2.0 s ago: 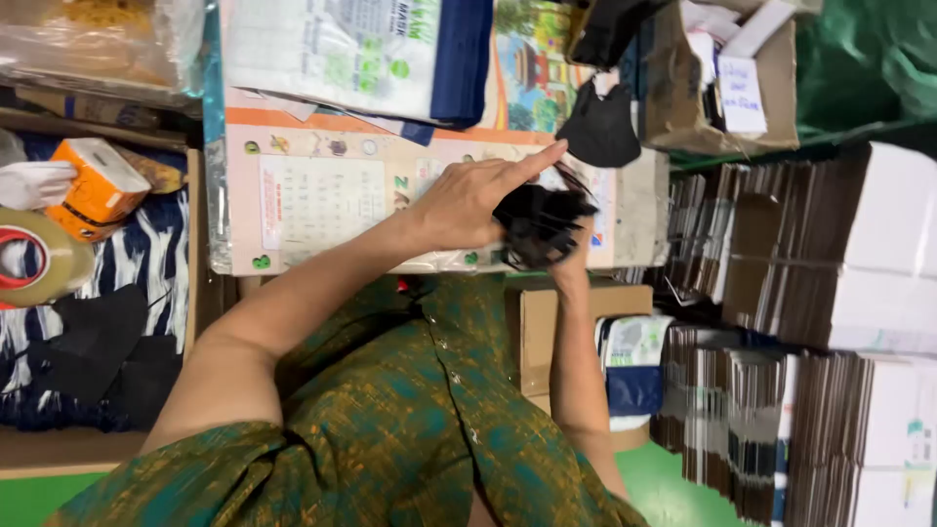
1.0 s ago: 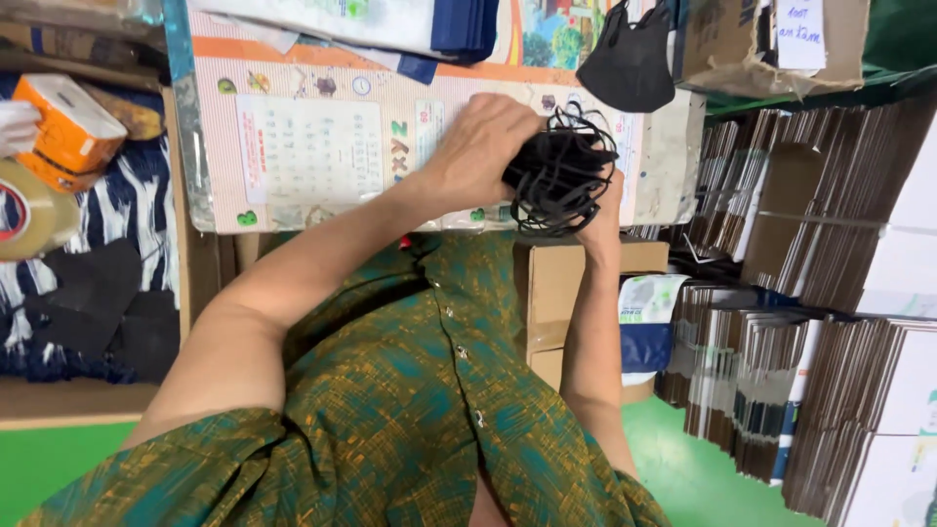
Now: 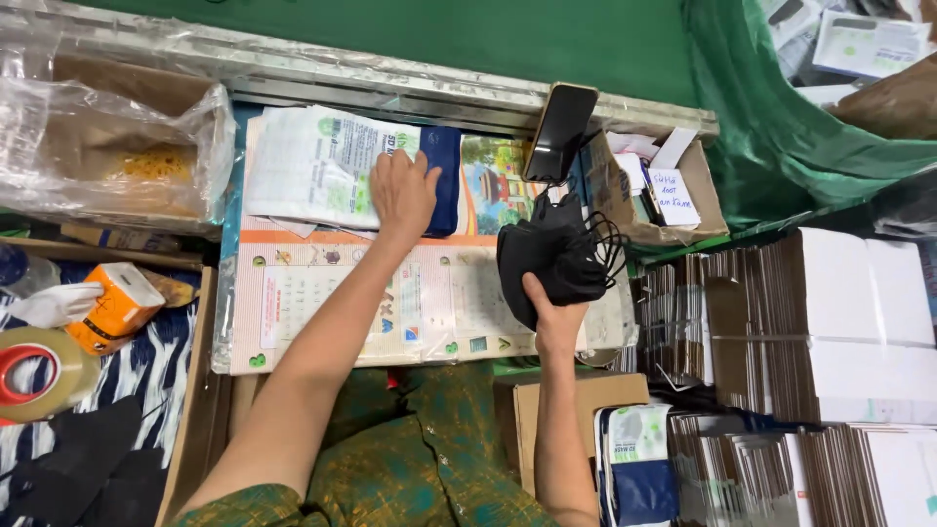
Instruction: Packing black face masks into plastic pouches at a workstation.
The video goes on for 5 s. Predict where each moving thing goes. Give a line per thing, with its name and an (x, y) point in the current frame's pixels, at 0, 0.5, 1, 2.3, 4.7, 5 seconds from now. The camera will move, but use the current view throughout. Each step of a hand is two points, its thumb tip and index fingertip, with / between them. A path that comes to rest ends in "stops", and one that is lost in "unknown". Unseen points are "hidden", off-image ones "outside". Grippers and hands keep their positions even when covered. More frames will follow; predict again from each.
white and blue plastic pouch: (351, 173) (467, 227) (535, 265) (553, 324) hidden hidden
left hand: (439, 167)/(423, 156) (500, 238)/(505, 230) (544, 295)/(563, 247) (560, 307)/(561, 295) unknown
right hand: (528, 279)/(561, 256) (527, 264)/(545, 239) (549, 305)/(550, 274) (566, 311)/(576, 312) (560, 258)/(554, 251) (557, 246)/(559, 227)

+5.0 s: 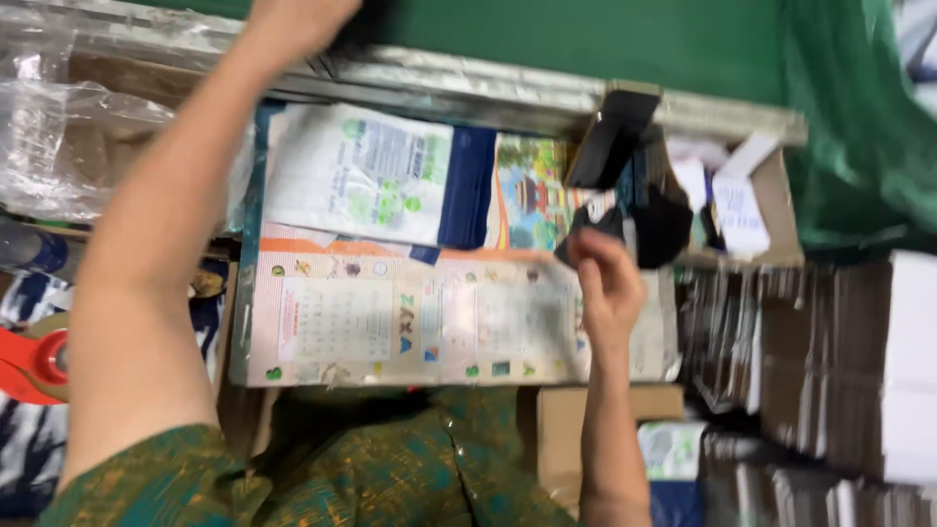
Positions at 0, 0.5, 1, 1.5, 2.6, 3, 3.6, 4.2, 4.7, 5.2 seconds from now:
bunch of black face masks: hidden (569, 341) (548, 244) (502, 310) (553, 271) (551, 284) (569, 259) (517, 264) hidden hidden
white and blue plastic pouch: (381, 176) (381, 176) (381, 176) (381, 176) (381, 176) (378, 168) (393, 148) (484, 243) (525, 343) (559, 349)
right hand: (584, 258)/(588, 237) (579, 314)/(600, 264) (551, 273)/(585, 250) (510, 305)/(521, 272) (528, 288)/(547, 266) (532, 294)/(554, 270) (535, 292)/(565, 259) (519, 276)/(559, 245) (542, 332)/(541, 318) (552, 329)/(562, 305)

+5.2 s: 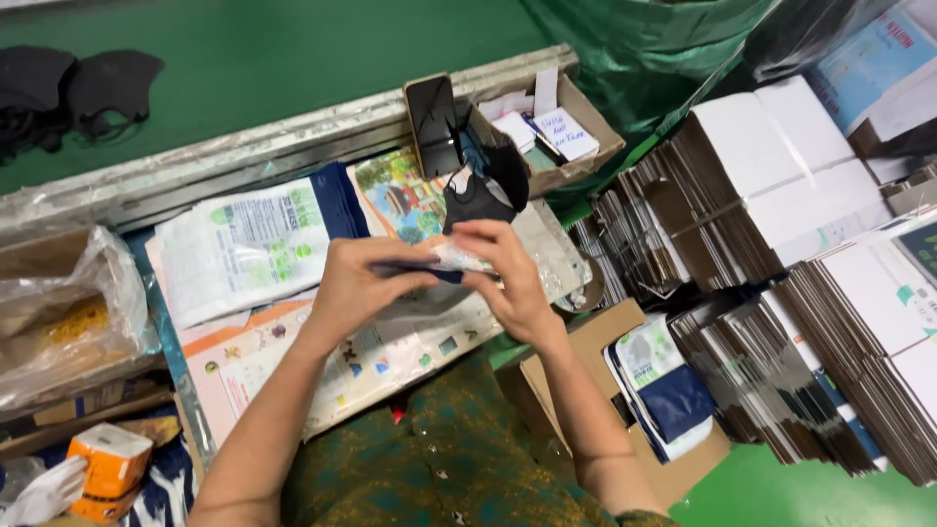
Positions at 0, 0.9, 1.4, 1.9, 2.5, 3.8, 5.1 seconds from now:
white and blue plastic pouch: (427, 271) (409, 195) hidden hidden hidden hidden hidden
bunch of black face masks: (73, 91) (73, 91) hidden hidden (355, 209) (331, 265) (403, 289)
left hand: (432, 282)/(429, 252) (364, 189)/(323, 114) unknown
right hand: (449, 279)/(442, 255) (503, 173)/(500, 174) (515, 158)/(512, 144) (420, 182)/(422, 140) (425, 220)/(428, 180) (437, 255)/(458, 220) (426, 322)/(425, 272)

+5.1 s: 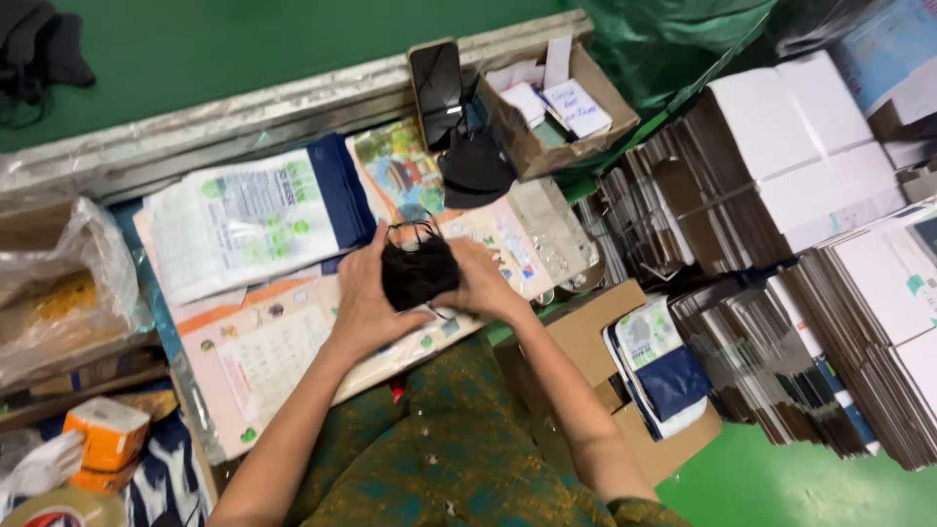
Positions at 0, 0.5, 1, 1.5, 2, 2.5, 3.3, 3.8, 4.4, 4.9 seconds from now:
bunch of black face masks: (419, 268) (432, 260) (446, 242) (448, 237) (447, 241) (444, 230) hidden hidden hidden hidden
white and blue plastic pouch: (259, 217) (259, 217) (259, 217) (250, 215) (246, 216) (360, 213) (412, 286) (450, 286) (399, 268) hidden
bunch of black face masks: hidden hidden hidden hidden hidden hidden hidden hidden outside (90, 130)
left hand: (427, 311)/(377, 219) (435, 290)/(407, 206) (430, 256)/(440, 208) (324, 171)/(314, 164) (310, 172)/(305, 181) (379, 219)/(373, 187) (430, 290)/(436, 246) (455, 269)/(456, 256) (393, 218)/(371, 171) unknown
right hand: (435, 295)/(437, 245) (423, 293)/(428, 248) (434, 267)/(437, 232) (438, 258)/(447, 238) (440, 266)/(448, 244) (433, 236)/(448, 208) (449, 284)/(441, 265) (480, 264)/(481, 260) (469, 218)/(473, 216) (575, 79)/(571, 63)

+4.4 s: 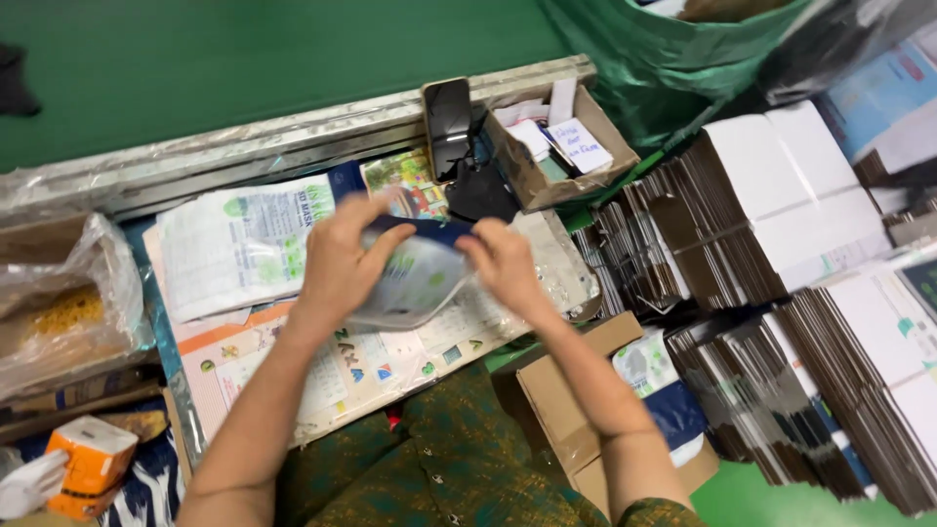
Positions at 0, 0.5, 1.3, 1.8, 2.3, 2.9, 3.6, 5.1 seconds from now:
bunch of black face masks: (15, 81) (155, 138) (343, 215) (506, 205) (407, 274) (431, 282) (433, 281) (484, 263)
right hand: (471, 237)/(475, 235) (566, 114)/(562, 100) (401, 171)/(385, 130) (536, 213)/(553, 188) (460, 280)/(511, 206) (441, 319)/(449, 265) (441, 324)/(446, 282) (477, 278)/(493, 246)

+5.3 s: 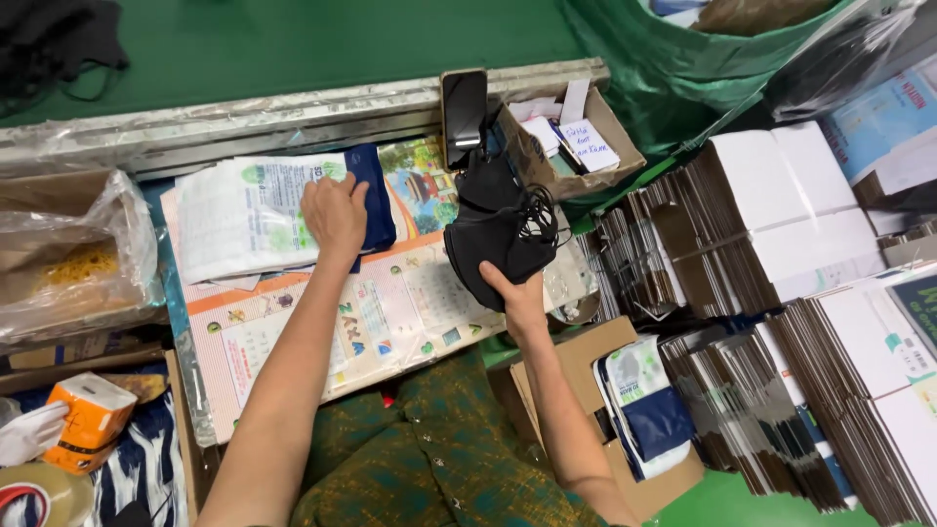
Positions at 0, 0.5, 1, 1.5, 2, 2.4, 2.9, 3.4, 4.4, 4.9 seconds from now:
bunch of black face masks: (498, 249) (463, 237) (452, 262) hidden hidden hidden hidden hidden hidden hidden
white and blue plastic pouch: (283, 212) (377, 225) (380, 226) (447, 288) (458, 310) (475, 303) (478, 305) (447, 269) hidden hidden
left hand: (364, 184)/(353, 176) (404, 233)/(406, 229) (432, 245)/(430, 180) (479, 288)/(478, 242) (467, 299)/(473, 262) (484, 276)/(480, 267) (487, 285)/(481, 279) (439, 236)/(437, 228) (283, 100)/(262, 55) (232, 69)/(186, 19)
right hand: (484, 267)/(501, 237) (448, 260)/(460, 231) (464, 269)/(466, 241) (487, 294)/(492, 284) (482, 307)/(477, 290) (504, 276)/(504, 272) (505, 280)/(503, 274) (488, 253)/(500, 256) (455, 237)/(452, 238) (456, 247)/(460, 262)

